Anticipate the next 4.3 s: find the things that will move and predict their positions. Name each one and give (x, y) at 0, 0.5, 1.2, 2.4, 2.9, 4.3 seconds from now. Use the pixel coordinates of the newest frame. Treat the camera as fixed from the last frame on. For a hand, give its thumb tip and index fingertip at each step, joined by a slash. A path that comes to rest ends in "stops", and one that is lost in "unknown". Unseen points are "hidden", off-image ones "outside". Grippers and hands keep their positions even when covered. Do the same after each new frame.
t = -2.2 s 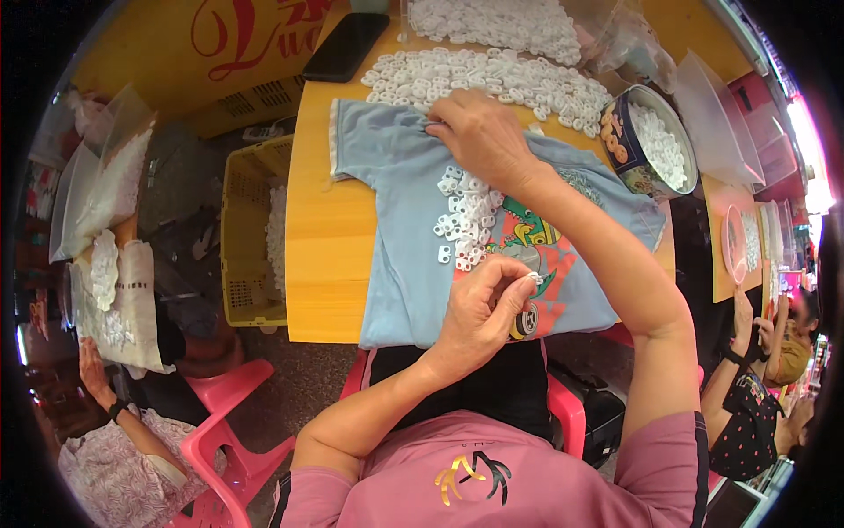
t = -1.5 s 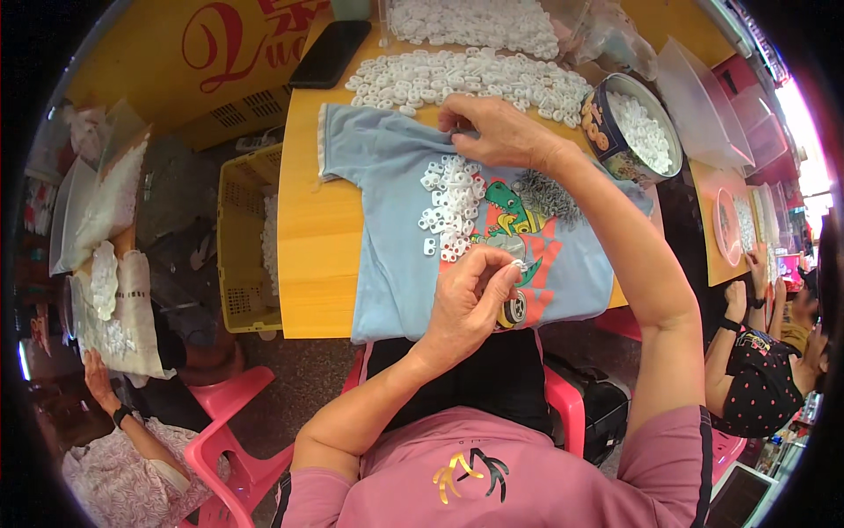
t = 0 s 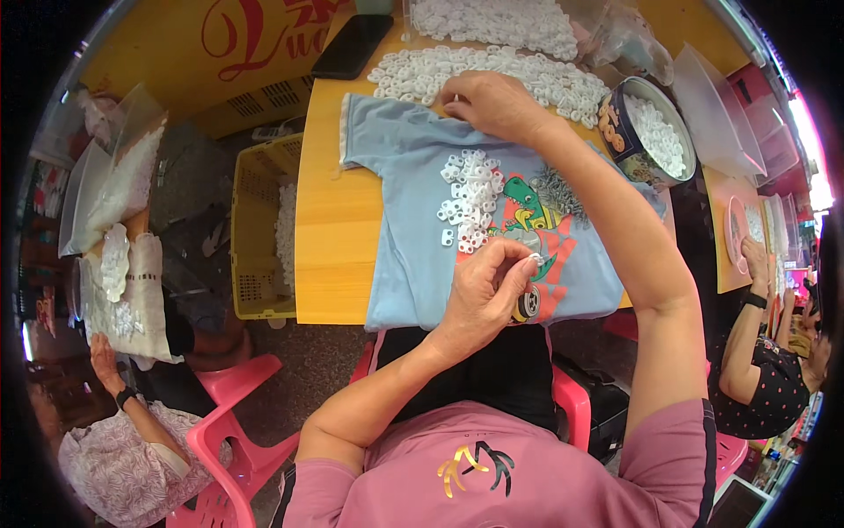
small white plastic housing: (535, 257) (535, 257) (519, 245) (521, 239) (521, 235) (515, 282)
white oval plastic piece: hidden hidden (510, 157) (535, 229) (530, 232) (519, 277)
left hand: (528, 263)/(528, 263) (529, 263)/(527, 261) (513, 252)/(515, 250) (520, 244)/(520, 243) (519, 242)/(519, 241) (527, 301)/(550, 278)
right hand: (450, 107)/(446, 99) (461, 103)/(471, 99) (525, 154)/(509, 151) (548, 237)/(541, 219) (540, 241)/(538, 221) (540, 289)/(545, 212)

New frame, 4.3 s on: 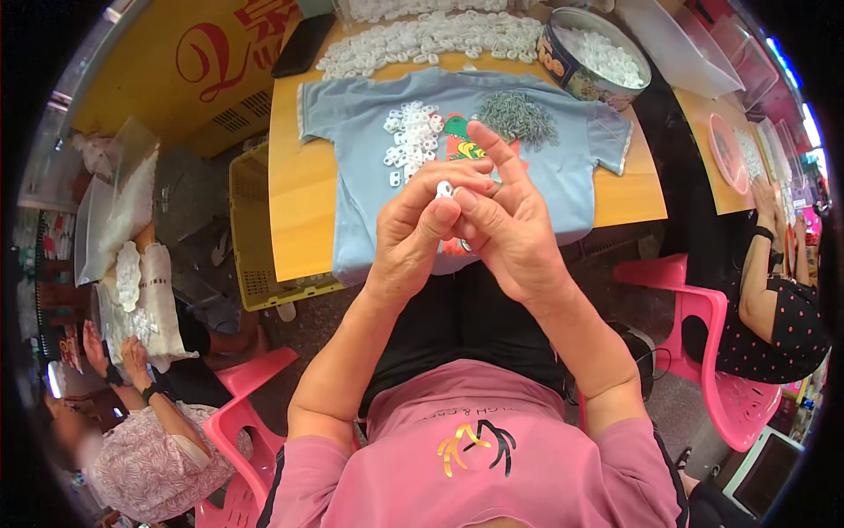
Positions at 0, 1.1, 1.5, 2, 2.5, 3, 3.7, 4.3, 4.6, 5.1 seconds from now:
small white plastic housing: hidden hidden hidden (435, 125) (472, 189) (484, 195) (484, 194) (473, 183) (468, 179) (468, 175)
tiny metal spring: hidden hidden hidden hidden hidden hidden hidden hidden (541, 145) (476, 164)
left hand: (447, 202)/(481, 186) (238, 193)/(224, 180) (451, 202)/(466, 187) (460, 202)/(472, 189) (467, 190)/(468, 187) (478, 197)/(479, 191) (477, 195)/(479, 191) (462, 181)/(467, 180) (459, 180)/(464, 177) (463, 179)/(464, 173)
right hand: (467, 195)/(472, 133) (513, 158)/(513, 148) (469, 123)/(472, 117) (445, 127)/(450, 116) (486, 195)/(490, 184) (559, 156)/(560, 148) (551, 145)/(554, 138) (553, 146)/(557, 139) (550, 145)/(550, 139) (491, 160)/(479, 153)

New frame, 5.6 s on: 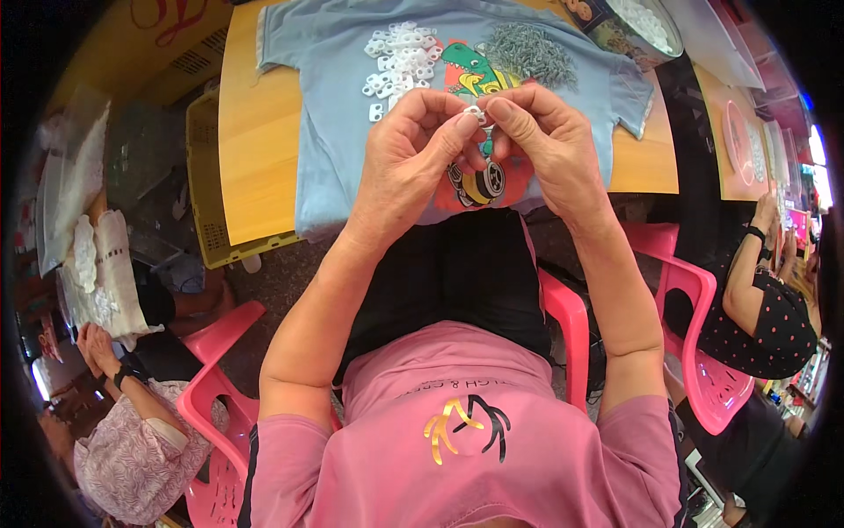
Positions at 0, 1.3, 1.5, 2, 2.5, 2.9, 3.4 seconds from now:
small white plastic housing: (473, 114) (456, 101) (464, 104) (469, 121) (462, 118) (465, 114) (481, 119)
tiny metal spring: (483, 112) (472, 100) (471, 98) hidden hidden hidden hidden
left hand: (471, 118)/(472, 113) (456, 108)/(454, 111) (461, 109)/(458, 110) (467, 127)/(465, 129) (465, 124)/(464, 127) (459, 120)/(459, 121) (474, 126)/(473, 126)
right hand: (497, 108)/(482, 108) (472, 99)/(469, 103) (486, 97)/(485, 95) (487, 119)/(498, 114) (475, 119)/(485, 116) outside outside

